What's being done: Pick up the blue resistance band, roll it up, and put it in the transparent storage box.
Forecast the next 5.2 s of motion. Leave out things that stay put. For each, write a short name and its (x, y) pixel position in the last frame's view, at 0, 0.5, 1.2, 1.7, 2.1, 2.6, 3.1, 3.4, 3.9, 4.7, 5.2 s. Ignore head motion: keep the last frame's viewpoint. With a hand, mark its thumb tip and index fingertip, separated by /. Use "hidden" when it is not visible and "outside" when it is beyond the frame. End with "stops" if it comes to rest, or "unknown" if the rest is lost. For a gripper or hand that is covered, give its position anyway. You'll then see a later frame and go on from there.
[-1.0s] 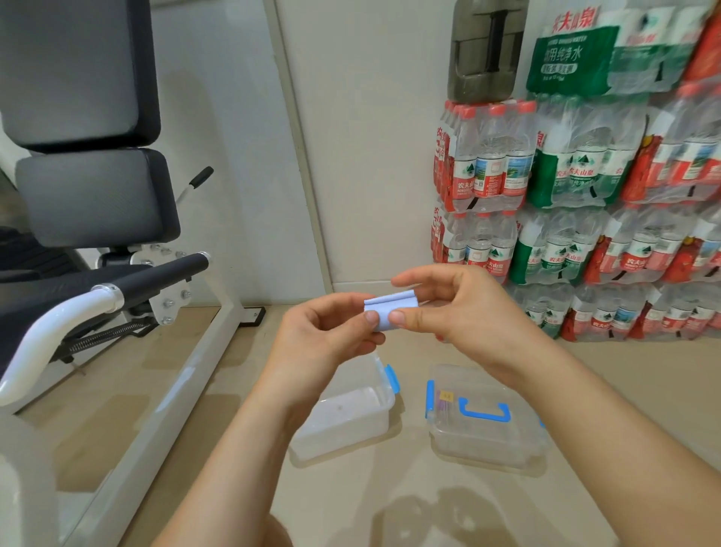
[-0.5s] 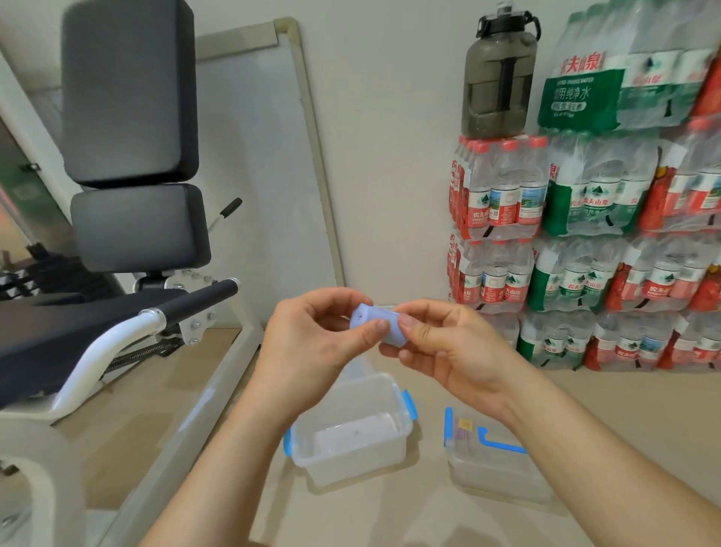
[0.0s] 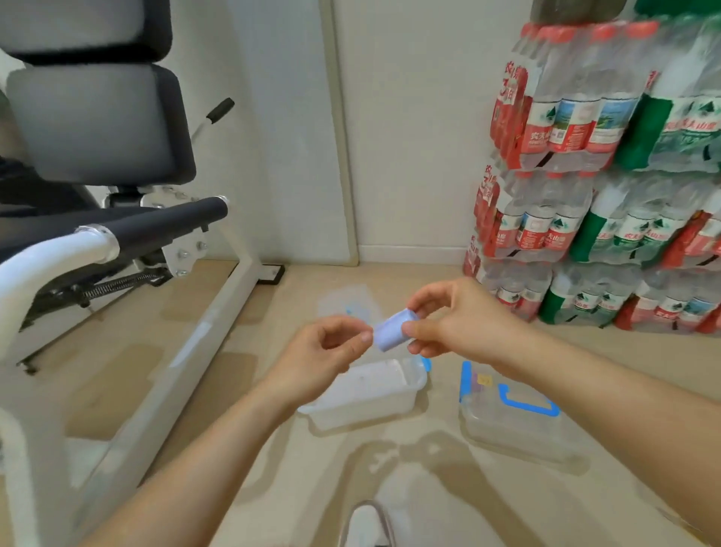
blue resistance band: (394, 329) (394, 370) (374, 401) (349, 410) (343, 405) (345, 404) (344, 404) (344, 404) (344, 404) (344, 404) hidden
translucent lid with blue handle: (347, 307) (347, 307) (347, 307) (347, 307) (347, 307) (347, 307) (347, 307) (352, 300) (357, 290) (376, 281) (387, 366)
transparent storage box with blue latches: (366, 389) (360, 367) (392, 398) (390, 398) (390, 398) (389, 398) (396, 447) stops
left hand: (371, 338)/(373, 339) (300, 392)/(304, 370) (367, 398)/(374, 389) (328, 386)/(326, 368) (328, 386)/(323, 367) (325, 384)/(322, 364) (325, 337)/(335, 335) (343, 346)/(346, 353) (339, 349)/(338, 336) (313, 311)/(326, 306) (325, 401)/(334, 399)
right hand: (403, 327)/(403, 315) (397, 363)/(390, 353) (376, 398)/(368, 390) (352, 405)/(349, 397) (347, 395)/(342, 394) (355, 393)/(353, 392) (376, 327)/(371, 331) (380, 327)/(384, 332) (393, 327)/(387, 322) (439, 287)/(435, 285) (460, 386)/(457, 384)

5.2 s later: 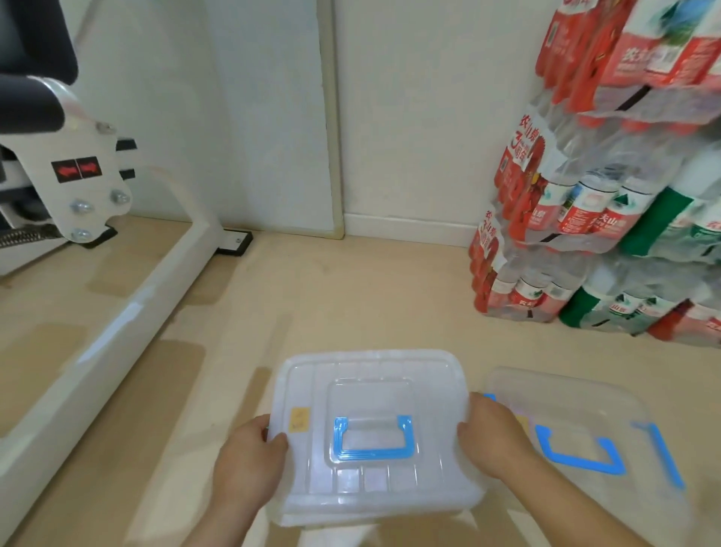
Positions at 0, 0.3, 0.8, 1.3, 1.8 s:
left hand: (278, 438)/(292, 435) (280, 446)/(289, 442) (281, 453)/(251, 425) (279, 457)/(280, 450) (273, 456)/(278, 436)
right hand: (472, 422)/(465, 415) (463, 423)/(461, 419) (456, 426)/(476, 387) (462, 432)/(462, 425) (467, 428)/(468, 419)

